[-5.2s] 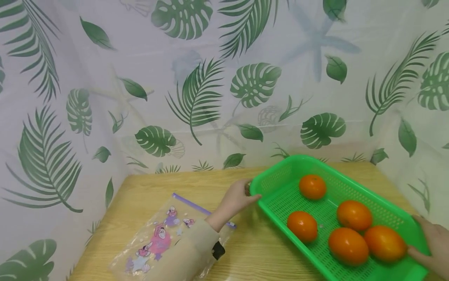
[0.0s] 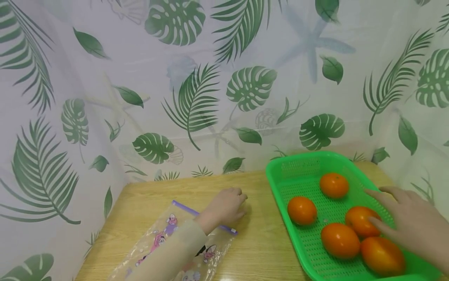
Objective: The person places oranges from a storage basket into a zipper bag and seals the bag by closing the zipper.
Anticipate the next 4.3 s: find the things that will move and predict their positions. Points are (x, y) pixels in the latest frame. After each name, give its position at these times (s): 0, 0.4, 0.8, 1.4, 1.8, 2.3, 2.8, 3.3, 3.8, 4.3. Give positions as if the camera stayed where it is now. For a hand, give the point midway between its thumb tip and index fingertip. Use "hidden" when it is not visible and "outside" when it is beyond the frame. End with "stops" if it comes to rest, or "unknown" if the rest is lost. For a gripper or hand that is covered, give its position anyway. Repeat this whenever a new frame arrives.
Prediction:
left hand: (251, 200) (244, 195) (239, 194) (227, 192) (220, 189) (212, 188) (205, 190) (200, 194) (196, 201) (194, 206)
right hand: (360, 201) (338, 199) (322, 200) (308, 196) (294, 191) (280, 188) (267, 188) (253, 188) (243, 194) (236, 199)

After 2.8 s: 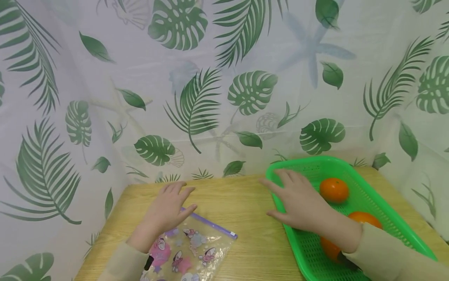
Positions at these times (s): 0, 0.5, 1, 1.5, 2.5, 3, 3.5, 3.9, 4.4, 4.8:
clear cartoon-print bag with purple zipper: (178, 254) (178, 254) (178, 254) (178, 254) (178, 254) (180, 251) (180, 250) (181, 249) stops
left hand: (205, 192) (200, 197) (195, 203) (194, 208) (196, 218) (197, 225) (198, 230) (200, 230) (203, 230) (205, 229)
right hand: (267, 191) (253, 191) (243, 197) (235, 202) (235, 212) (235, 222) unknown

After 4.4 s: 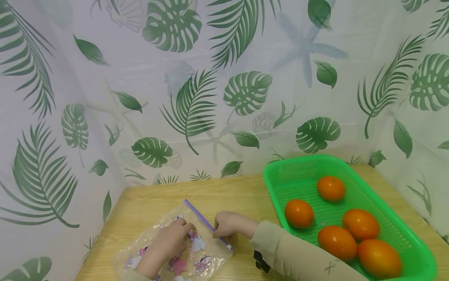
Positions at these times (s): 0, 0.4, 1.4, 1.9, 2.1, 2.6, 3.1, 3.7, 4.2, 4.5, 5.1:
clear cartoon-print bag with purple zipper: (179, 247) (180, 246) (182, 239) (181, 236) (181, 234) (184, 231) (189, 228) (194, 225) (194, 222) stops
left hand: (201, 231) (203, 229) (210, 207) (209, 200) (209, 198) (211, 194) (218, 195) (224, 195) (225, 191) stops
right hand: (226, 229) (227, 228) (216, 215) (210, 206) (211, 205) (212, 198) (217, 194) (221, 191) (227, 188) stops

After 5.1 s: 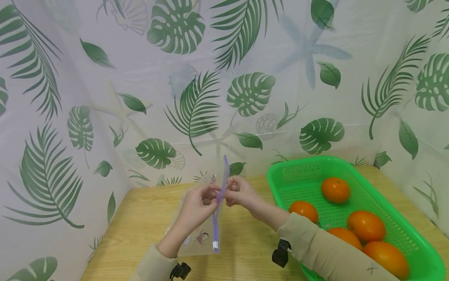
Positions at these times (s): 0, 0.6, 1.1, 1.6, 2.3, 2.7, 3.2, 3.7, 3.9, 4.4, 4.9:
clear cartoon-print bag with purple zipper: (198, 222) (197, 222) (202, 218) (203, 217) (203, 217) (205, 220) (207, 222) (207, 220) (206, 218) (208, 220) (209, 223)
left hand: (228, 190) (226, 189) (213, 186) (210, 185) (207, 186) (213, 195) (220, 197) (216, 190) (213, 188) (216, 188) (219, 188)
right hand: (231, 186) (231, 185) (237, 185) (239, 190) (244, 191) (245, 191) (247, 191) (250, 191) (253, 194) (255, 195) (262, 193)

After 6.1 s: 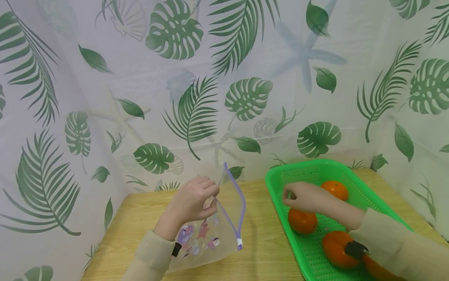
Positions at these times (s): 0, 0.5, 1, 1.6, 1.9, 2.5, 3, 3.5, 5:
small orange: (302, 219) (302, 219) (302, 219) (302, 219) (301, 219) (300, 216) (297, 214) (297, 214) (296, 196)
right hand: (286, 197) (294, 200) (298, 203) (299, 217) (300, 217) (297, 211) (293, 211) (293, 211) (293, 193)

